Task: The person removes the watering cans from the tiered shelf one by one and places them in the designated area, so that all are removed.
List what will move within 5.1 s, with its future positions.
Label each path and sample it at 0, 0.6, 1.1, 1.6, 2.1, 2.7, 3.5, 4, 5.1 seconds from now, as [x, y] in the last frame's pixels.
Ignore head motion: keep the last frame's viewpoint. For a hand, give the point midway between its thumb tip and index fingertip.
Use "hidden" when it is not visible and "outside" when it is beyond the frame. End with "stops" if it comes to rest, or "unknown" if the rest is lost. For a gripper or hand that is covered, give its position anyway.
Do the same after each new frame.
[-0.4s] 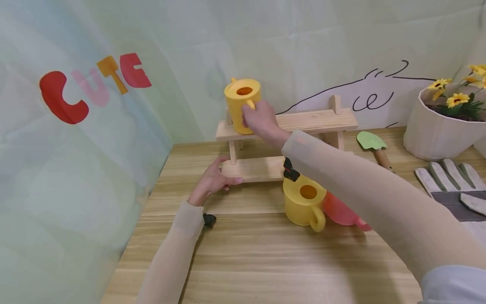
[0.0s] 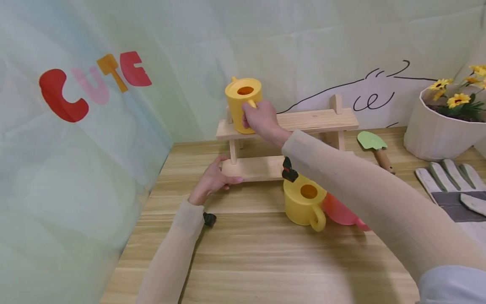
yellow watering can: [245, 105] [246, 105] [246, 105] [245, 108] [243, 115] [242, 125] [244, 151] [250, 164] [253, 188]
right hand: [236, 113] [240, 113] [241, 115] [239, 119] [240, 129] [241, 143] [247, 174] [253, 188] [257, 212]

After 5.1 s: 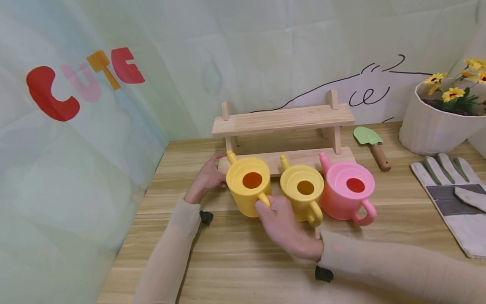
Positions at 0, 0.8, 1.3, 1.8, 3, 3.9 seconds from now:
yellow watering can: [249, 186] [252, 192] stops

